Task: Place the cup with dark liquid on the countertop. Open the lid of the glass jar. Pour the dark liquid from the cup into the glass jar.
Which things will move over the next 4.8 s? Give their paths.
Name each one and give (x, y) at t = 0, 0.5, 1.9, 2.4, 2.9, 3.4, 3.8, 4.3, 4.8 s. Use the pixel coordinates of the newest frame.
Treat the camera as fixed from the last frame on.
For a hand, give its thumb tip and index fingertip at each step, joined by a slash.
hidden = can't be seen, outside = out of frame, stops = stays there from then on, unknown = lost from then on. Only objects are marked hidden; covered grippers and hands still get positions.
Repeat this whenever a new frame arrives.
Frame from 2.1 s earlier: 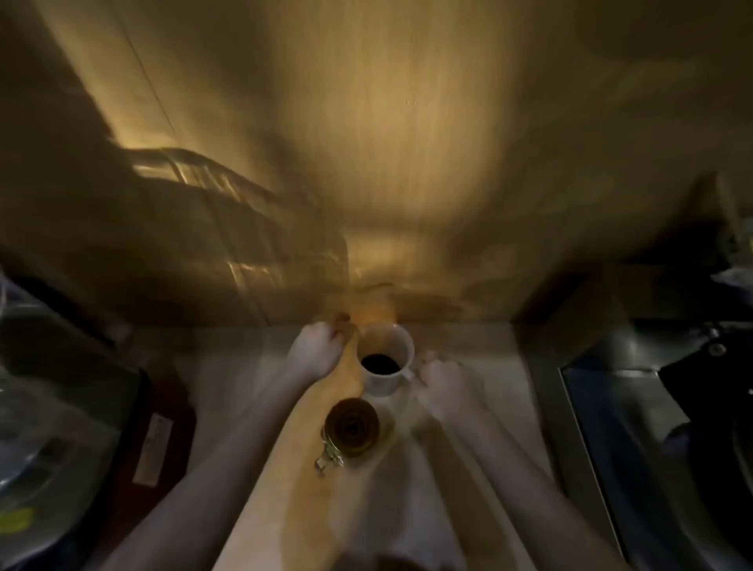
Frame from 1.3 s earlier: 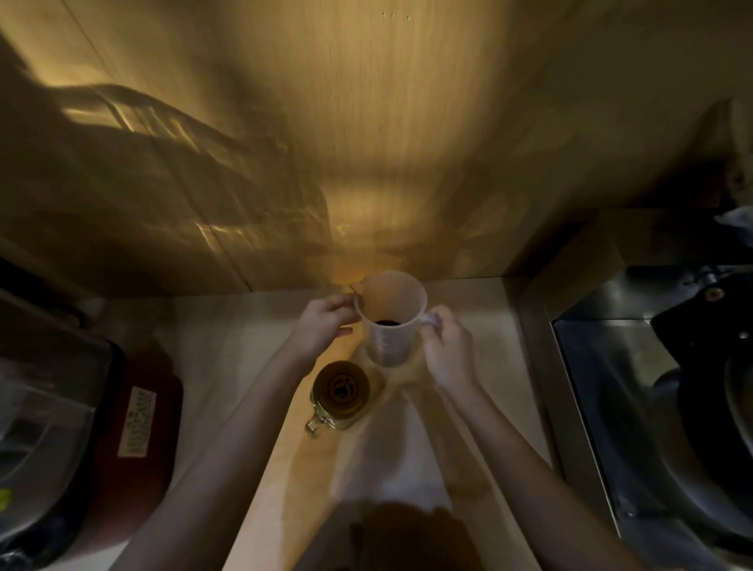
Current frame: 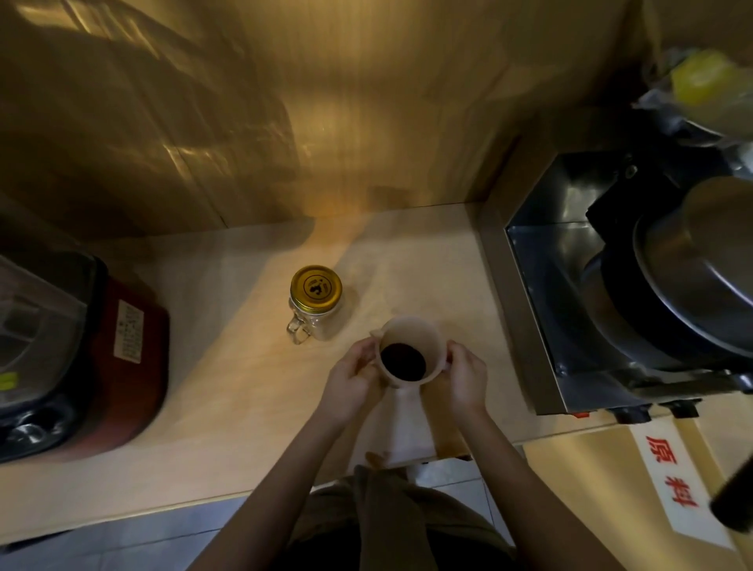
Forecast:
translucent plastic measuring cup: (409, 352) (407, 353) (407, 353) (407, 353) (407, 353) (407, 353) (408, 356) (399, 324) (400, 285)
gold metal jar lid: (315, 288) (315, 288) (365, 273) (361, 295) stops
left hand: (381, 360)/(384, 338) (281, 320)/(288, 313) (295, 323)/(288, 301) (295, 320)/(287, 298) (296, 319)/(290, 300) (297, 320)/(290, 303) (296, 320)/(289, 303) (298, 323)/(298, 316) (292, 311)/(308, 332)
right hand: (451, 350)/(439, 369) (371, 287)/(376, 269) (361, 298)/(360, 266) (365, 316)/(347, 276) (365, 288)/(359, 273) (442, 313)/(432, 313) (444, 346)/(433, 358) (433, 308)/(418, 330) (440, 274)/(430, 305)

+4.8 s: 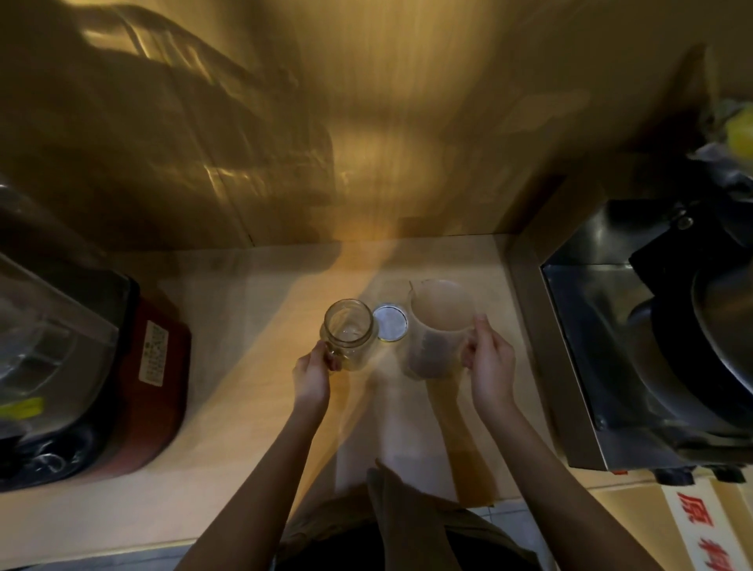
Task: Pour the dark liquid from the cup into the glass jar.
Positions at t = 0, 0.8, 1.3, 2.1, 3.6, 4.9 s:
translucent plastic measuring cup: (438, 325) (450, 281) (441, 211) (423, 174) (429, 126) (449, 94)
glass jar with handle: (349, 333) (344, 307) (351, 292) (367, 273) (371, 255) (380, 248)
left hand: (320, 342)/(337, 366) (308, 268)/(311, 307) (313, 242)/(307, 294) (313, 223)/(312, 281) (316, 202)/(329, 252) (319, 196)/(335, 246)
right hand: (479, 316)/(468, 349) (504, 233)/(489, 271) (433, 117)/(484, 172) (404, 63)/(444, 131) (375, 13)/(432, 81) outside/(441, 58)

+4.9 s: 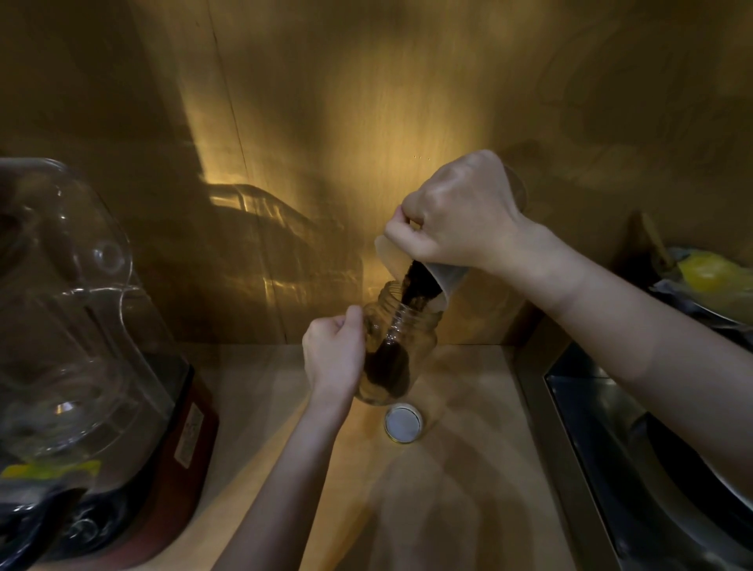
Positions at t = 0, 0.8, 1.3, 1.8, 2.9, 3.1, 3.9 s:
translucent plastic measuring cup: (442, 250) (447, 244) (449, 239) (447, 232) (447, 224) (448, 223) (427, 263)
right hand: (402, 198)/(437, 231) (398, 205)/(433, 235) (398, 213)/(436, 237) (396, 212)/(429, 235) (396, 209)/(430, 235) (392, 216)/(431, 236) (409, 206)/(440, 243)

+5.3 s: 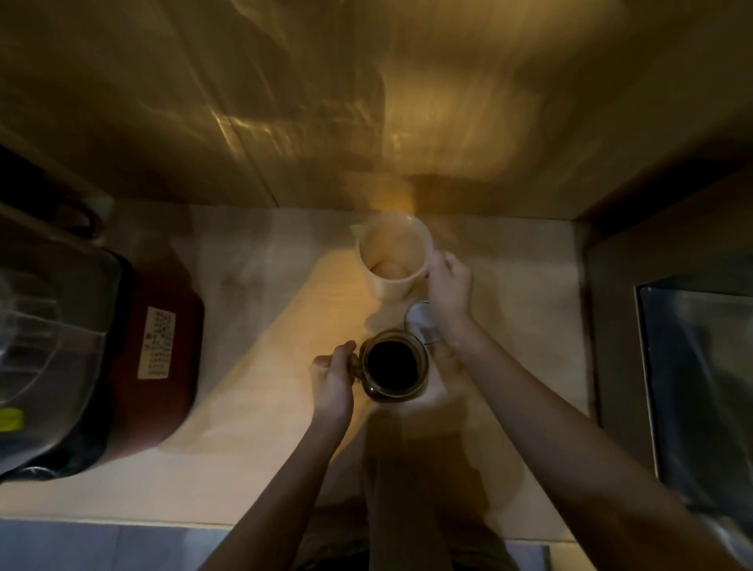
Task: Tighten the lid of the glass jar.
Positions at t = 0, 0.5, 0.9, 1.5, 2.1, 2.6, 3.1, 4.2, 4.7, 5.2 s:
glass jar with handle: (393, 366) (386, 368) (383, 374) (383, 376) (367, 382) (365, 382) (370, 383) stops
gold metal jar lid: (424, 321) (424, 321) (427, 322) (443, 354) (377, 380) (377, 376) (377, 378) (382, 380) (382, 381) (383, 374)
left hand: (352, 344)/(353, 375) (345, 348)/(355, 376) (343, 353)/(358, 383) (359, 390)/(351, 345) (396, 421)/(370, 341) (398, 422)/(370, 339) (400, 423)/(368, 336) (404, 427)/(373, 340) stops
right hand: (436, 253)/(433, 276) (454, 290)/(446, 287) (410, 344)/(440, 295) (435, 389)/(448, 299) (373, 418)/(351, 343) (364, 398)/(363, 343) (345, 384)/(385, 344) (364, 355)/(414, 357) (375, 394)/(397, 330) (374, 411)/(376, 333)

